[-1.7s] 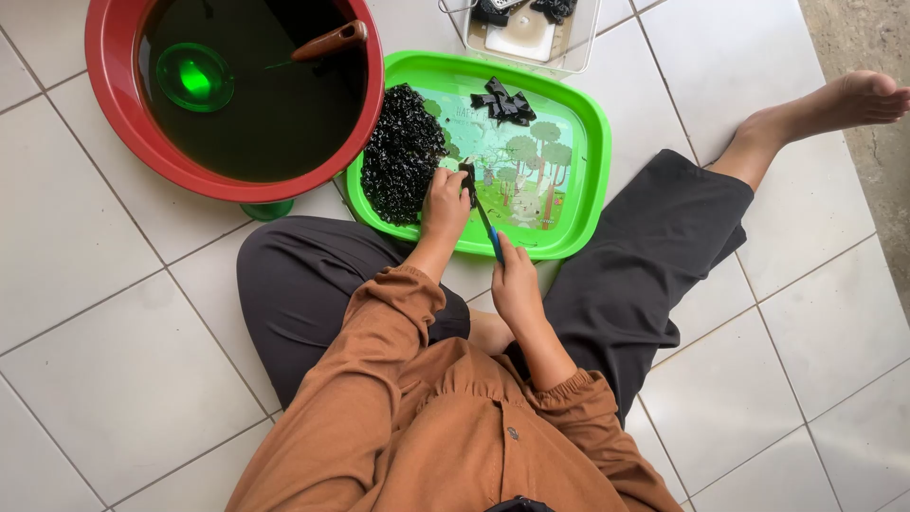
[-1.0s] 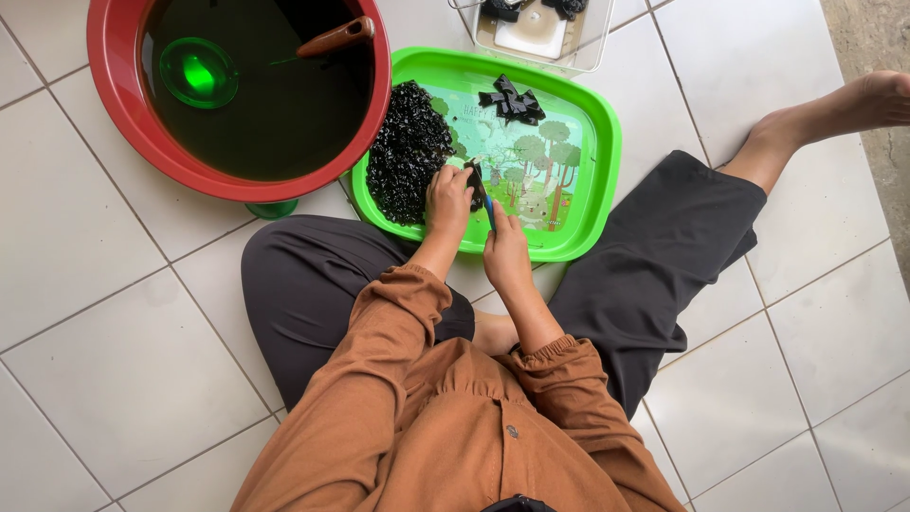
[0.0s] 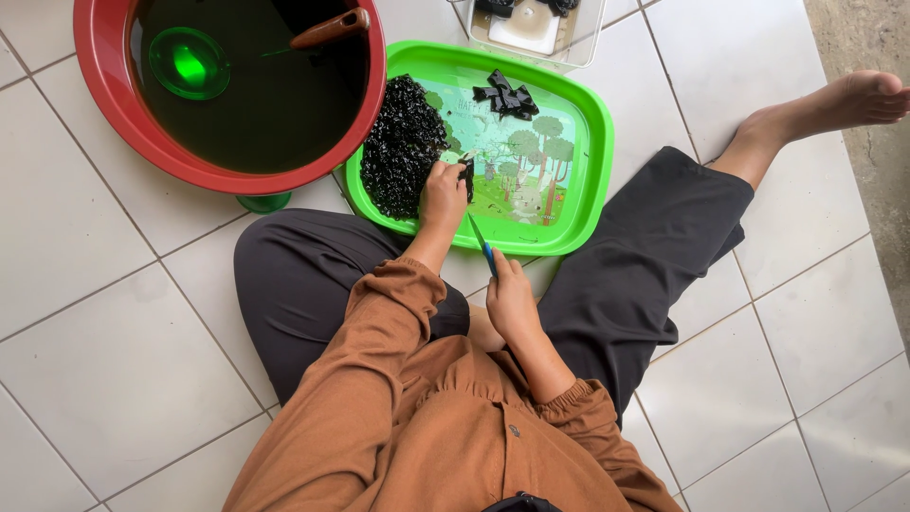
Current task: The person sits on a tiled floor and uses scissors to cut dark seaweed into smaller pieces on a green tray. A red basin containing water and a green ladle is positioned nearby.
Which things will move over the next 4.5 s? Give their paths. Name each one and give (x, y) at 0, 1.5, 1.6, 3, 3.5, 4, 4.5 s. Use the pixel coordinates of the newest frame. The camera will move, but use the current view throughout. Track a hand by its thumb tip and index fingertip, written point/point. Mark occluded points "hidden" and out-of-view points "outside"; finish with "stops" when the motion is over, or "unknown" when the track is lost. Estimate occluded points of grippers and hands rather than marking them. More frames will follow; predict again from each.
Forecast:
blue-handled knife: (483, 245) (473, 232) (474, 240) (472, 194) (489, 219) (499, 205) (516, 229)
long dark seaweed strip: (466, 178) (467, 179) (467, 179) (462, 176) (458, 176) (467, 184) (475, 202)
small bunch of seaweed slivers: hidden hidden hidden hidden (470, 178) (484, 172) (493, 166)
left hand: (460, 182)/(463, 168) (459, 182)/(460, 171) (458, 180)/(459, 171) (456, 181)/(455, 170) (453, 186)/(449, 182) (466, 208)/(459, 207) (461, 228)/(457, 218)
right hand: (496, 278)/(494, 250) (481, 264)/(482, 237) (485, 273)/(485, 245) (480, 225)/(481, 199) (497, 250)/(497, 221) (510, 236)/(508, 210) (532, 262)/(528, 235)

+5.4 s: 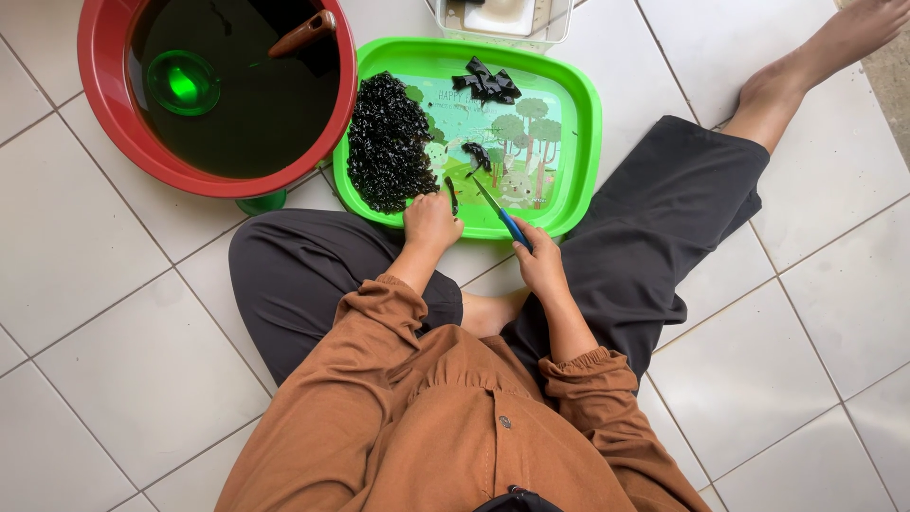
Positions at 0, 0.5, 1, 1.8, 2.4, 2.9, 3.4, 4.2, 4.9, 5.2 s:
blue-handled knife: (502, 213) (501, 212) (498, 215) (493, 220) (474, 216) (475, 228) (484, 221) (470, 214) (471, 222) (478, 230)
left hand: (451, 221)/(444, 208) (456, 203)/(459, 198) (439, 192)/(433, 181) (449, 186)/(450, 177) (439, 184)/(434, 165) (442, 183)/(442, 168) (437, 192)/(437, 186) (443, 195)/(440, 191) (440, 191)/(437, 191) (437, 189)/(435, 187)
right hand: (517, 242)/(513, 217) (516, 240)/(513, 215) (513, 242)/(509, 219) (509, 246)/(508, 226) (496, 246)/(488, 221) (505, 256)/(489, 232) (509, 249)/(500, 224) (487, 245)/(478, 217) (488, 254)/(479, 227) (493, 260)/(485, 234)

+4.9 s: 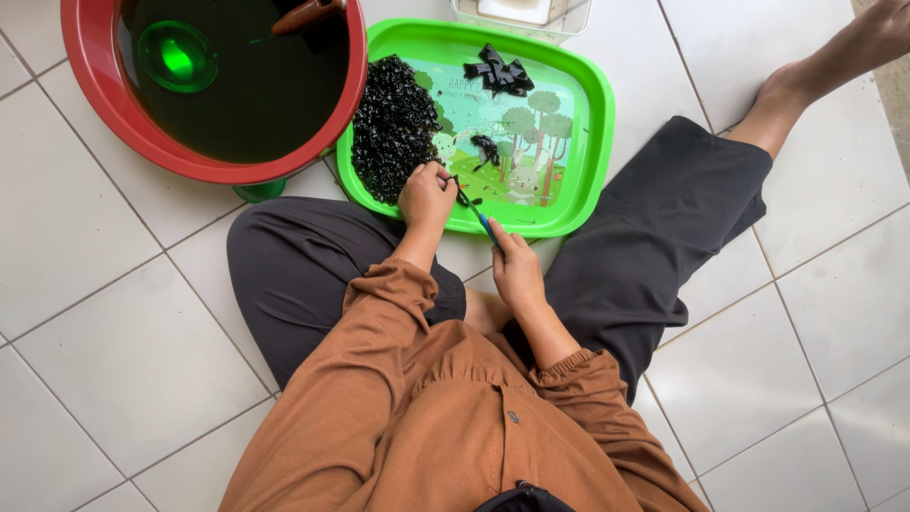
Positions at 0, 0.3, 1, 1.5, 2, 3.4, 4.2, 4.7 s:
blue-handled knife: (481, 216) (488, 225) (491, 208) (500, 212) (487, 205) (484, 207) (480, 207) (487, 216)
left hand: (449, 182)/(446, 182) (446, 180)/(444, 177) (453, 193)/(449, 190) (462, 180)/(467, 170) (461, 181)/(455, 178) stops
right hand: (496, 250)/(489, 222) (502, 256)/(495, 229) (507, 241)/(499, 213) (516, 244)/(510, 218) (500, 237)/(496, 207) (500, 242)/(493, 213) (493, 241)/(487, 211) (502, 249)/(496, 220)

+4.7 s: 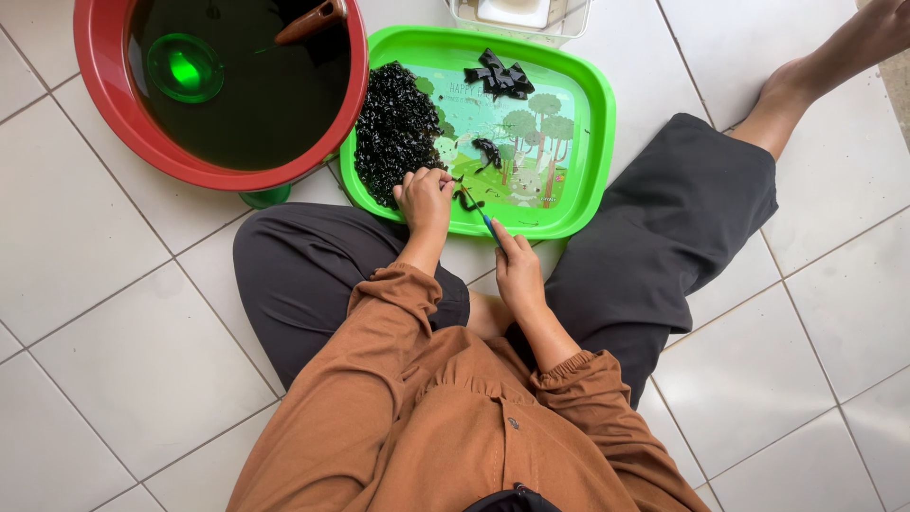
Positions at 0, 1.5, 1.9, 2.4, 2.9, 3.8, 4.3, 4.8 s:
blue-handled knife: (485, 218) (465, 214) (512, 201) (511, 211) (506, 217) (508, 208) (502, 206) (497, 206)
long dark seaweed strip: (468, 206) (468, 206) (471, 205) (465, 189) (467, 193) (469, 185) (467, 186) (461, 181)
left hand: (452, 187)/(448, 182) (439, 170)/(432, 175) (460, 203)/(465, 195) (446, 186)/(447, 178) (461, 191)/(450, 190) (464, 197)/(455, 194) (466, 199)/(459, 197) (462, 188)/(458, 180)
right hand: (500, 251)/(493, 222) (480, 244)/(474, 216) (523, 233)/(525, 203) (524, 239)/(523, 212) (524, 247)/(519, 222) (527, 238)/(524, 216) (518, 231)/(516, 211) (514, 231)/(510, 211)

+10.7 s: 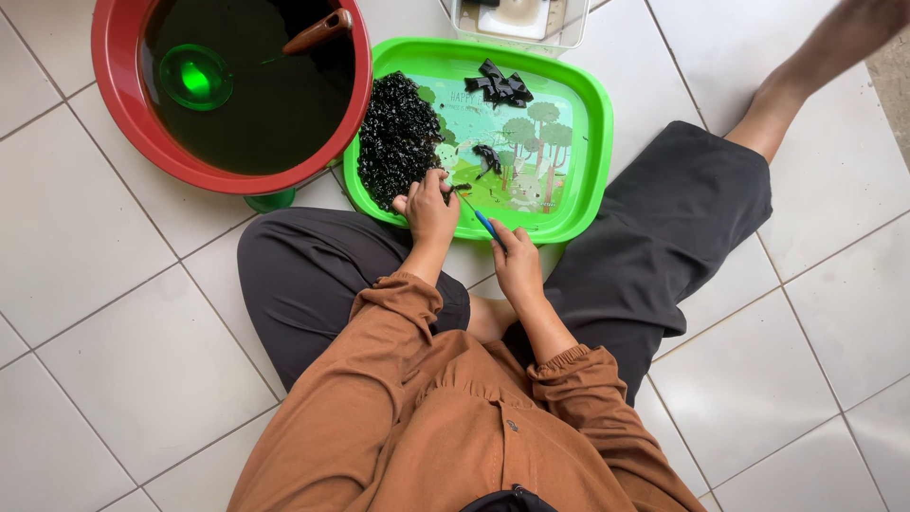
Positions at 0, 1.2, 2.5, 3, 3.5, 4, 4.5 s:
blue-handled knife: (478, 213) (481, 214) (475, 213) (482, 217) (491, 226) (485, 223) (477, 219)
right hand: (495, 241)/(491, 220) (499, 243)/(495, 222) (493, 242)/(489, 221) (500, 246)/(496, 225) (509, 255)/(505, 235) (503, 252)/(500, 231) (495, 247)/(490, 228)

